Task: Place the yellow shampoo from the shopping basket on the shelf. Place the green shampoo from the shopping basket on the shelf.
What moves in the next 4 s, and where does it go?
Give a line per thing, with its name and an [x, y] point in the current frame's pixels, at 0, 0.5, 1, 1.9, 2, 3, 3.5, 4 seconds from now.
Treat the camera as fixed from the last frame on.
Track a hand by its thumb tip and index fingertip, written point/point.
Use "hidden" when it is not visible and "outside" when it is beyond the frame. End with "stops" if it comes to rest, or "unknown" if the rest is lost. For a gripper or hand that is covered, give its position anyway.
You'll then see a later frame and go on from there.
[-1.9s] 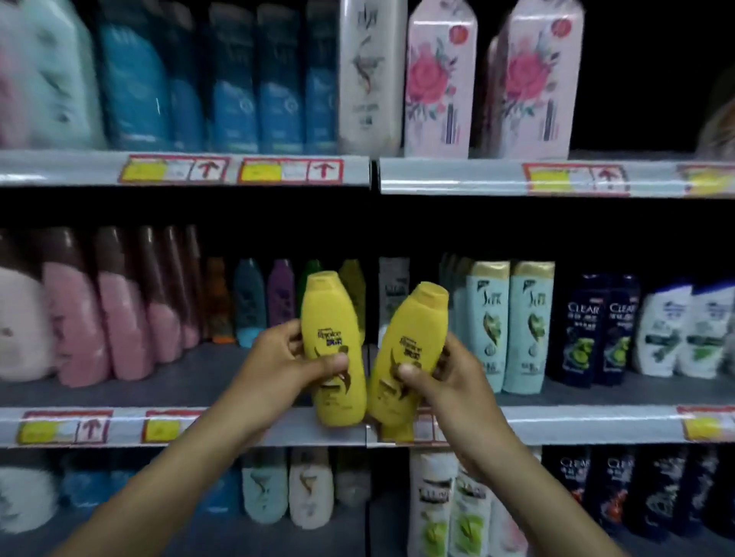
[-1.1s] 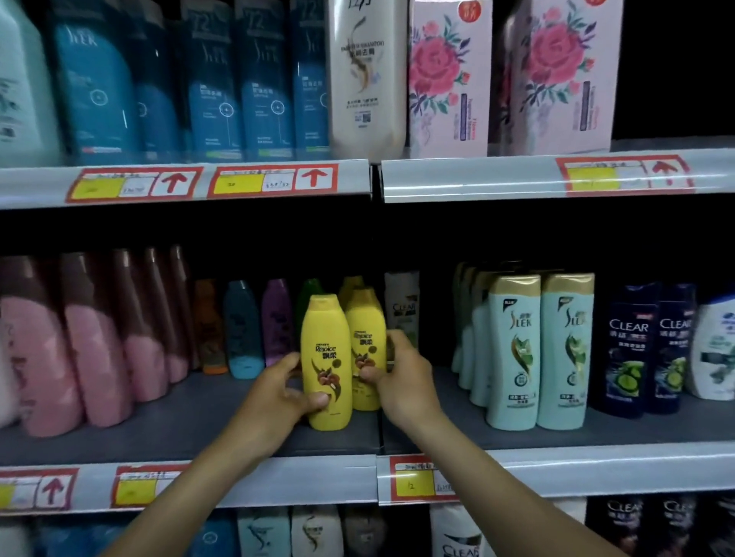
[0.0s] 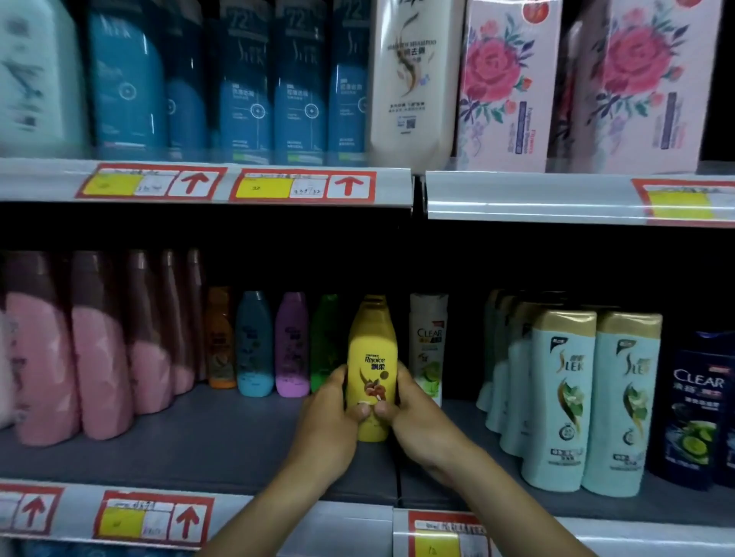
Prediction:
left hand: [368, 402]/[366, 366] [364, 400]/[369, 370] [397, 483]/[376, 401] outside outside outside outside outside
right hand: [374, 403]/[370, 360] [372, 400]/[373, 365] [417, 467]/[425, 397] outside outside outside outside outside

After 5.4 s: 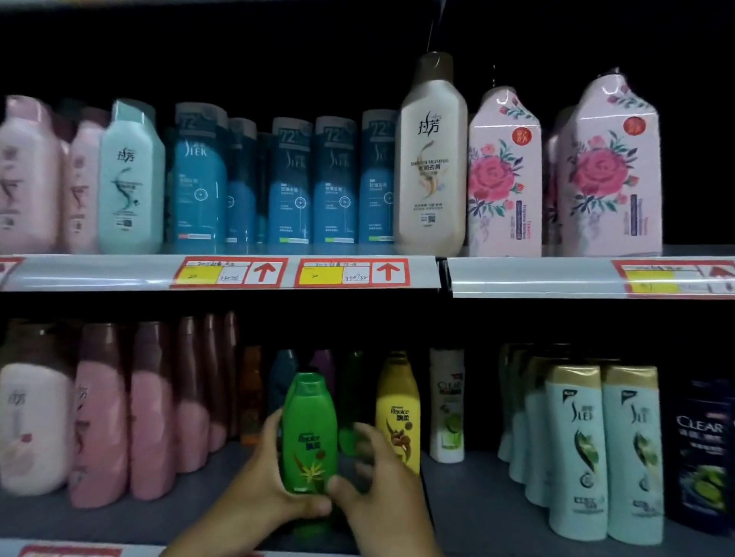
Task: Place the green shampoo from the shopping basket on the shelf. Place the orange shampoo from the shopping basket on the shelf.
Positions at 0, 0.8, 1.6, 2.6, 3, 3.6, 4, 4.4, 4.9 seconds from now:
green shampoo bottle: [309, 442] [340, 435] [351, 422] hidden hidden hidden hidden hidden [352, 418]
left hand: [334, 520]/[304, 409] [351, 490]/[344, 439] [358, 472]/[353, 443] outside outside outside outside outside outside
right hand: [328, 476]/[348, 409] [399, 464]/[406, 419] [395, 464]/[396, 425] outside outside outside outside outside outside

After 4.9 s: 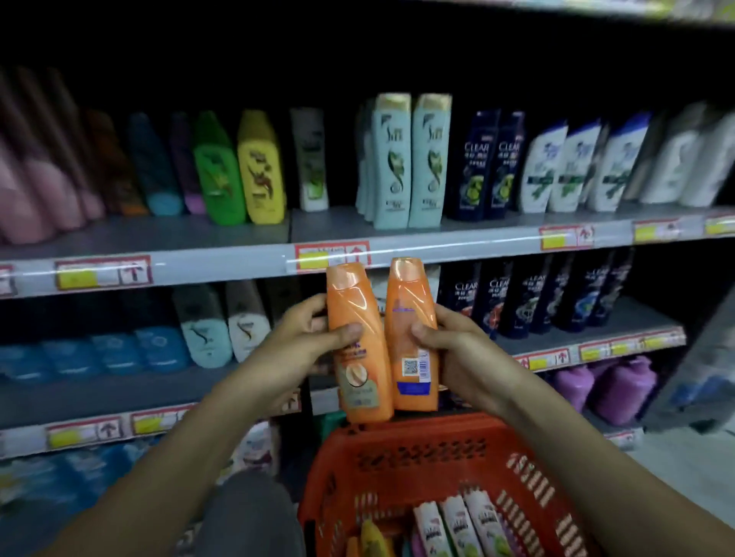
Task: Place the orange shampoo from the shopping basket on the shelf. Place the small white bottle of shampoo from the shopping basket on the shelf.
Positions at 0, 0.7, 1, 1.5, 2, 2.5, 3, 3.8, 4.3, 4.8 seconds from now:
orange shampoo bottle: [358, 343] [159, 235] [110, 191] [52, 196] [67, 196] [93, 188] [101, 185] [95, 189] stops
orange shampoo bottle: [412, 334] [226, 219] [169, 182] [131, 177] [99, 177] [113, 170] [112, 159] [116, 169] stops
left hand: [364, 329]/[360, 302] [153, 208]/[159, 182] [96, 160]/[98, 130] [35, 180]/[36, 155] [77, 205]/[49, 158] [88, 189]/[48, 159] [100, 181]/[65, 165] [159, 225]/[144, 205] [374, 416]/[374, 386] [409, 528]/[405, 535]
right hand: [406, 329]/[394, 312] [220, 207]/[216, 191] [136, 166]/[163, 142] [109, 180]/[125, 142] [101, 201]/[99, 179] [127, 190]/[123, 187] [136, 188]/[131, 191] [183, 233]/[177, 203] [417, 406]/[413, 373] [467, 513]/[474, 508]

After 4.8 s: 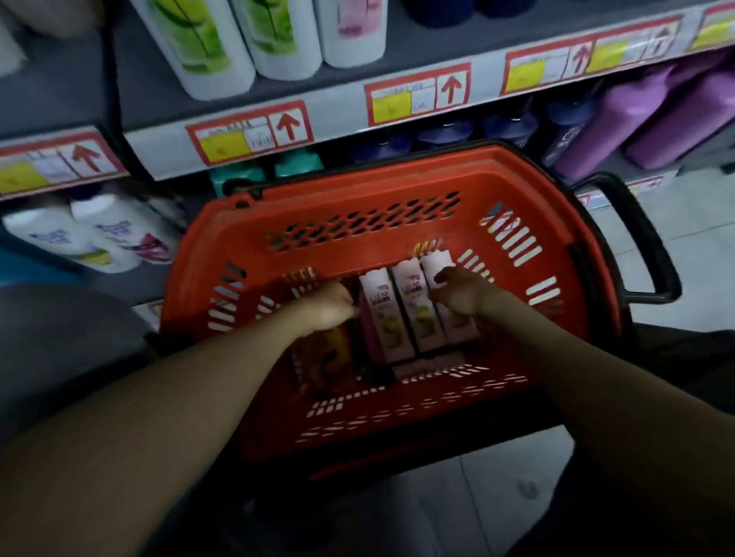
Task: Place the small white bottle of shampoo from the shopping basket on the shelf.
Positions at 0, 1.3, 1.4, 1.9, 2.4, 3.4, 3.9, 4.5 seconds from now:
small white Clear shampoo bottle: [386, 315] [361, 239] [295, 178] hidden hidden hidden hidden hidden
small white Clear shampoo bottle: [418, 304] [417, 217] [381, 141] hidden hidden hidden hidden hidden
left hand: [355, 313]/[350, 320] [369, 273]/[365, 207] [311, 229]/[303, 128] unknown
right hand: [429, 294]/[440, 285] [403, 272]/[400, 203] [360, 224]/[365, 121] unknown

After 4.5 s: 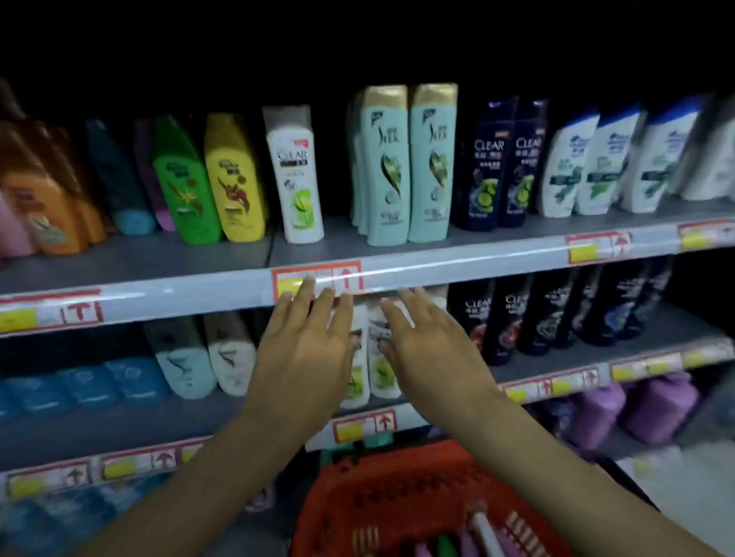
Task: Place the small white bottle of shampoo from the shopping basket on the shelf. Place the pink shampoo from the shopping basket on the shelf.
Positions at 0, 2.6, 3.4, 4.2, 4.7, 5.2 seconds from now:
small white Clear shampoo bottle: [486, 535] outside [692, 332] outside outside outside
white and pink shampoo bottle with blue cap: hidden outside [541, 349] outside [719, 157] [706, 153]
left hand: [349, 336]/[339, 299] outside [559, 322]/[550, 293] outside outside [720, 108]/[723, 99]
right hand: [380, 335]/[383, 286] outside [623, 355]/[586, 310] outside outside outside

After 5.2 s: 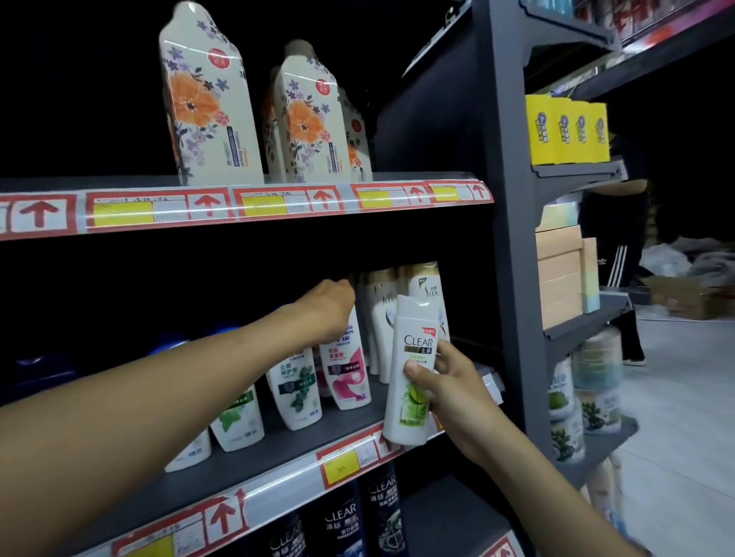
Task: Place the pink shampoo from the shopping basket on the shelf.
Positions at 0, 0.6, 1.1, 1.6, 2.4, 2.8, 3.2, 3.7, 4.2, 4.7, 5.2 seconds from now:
small white Clear shampoo bottle: [411, 370] [345, 402] outside outside outside stops
left hand: [324, 311]/[338, 298] [303, 399]/[309, 373] outside outside unknown
right hand: [405, 366]/[404, 343] [338, 402]/[336, 369] outside outside outside outside outside outside outside outside unknown

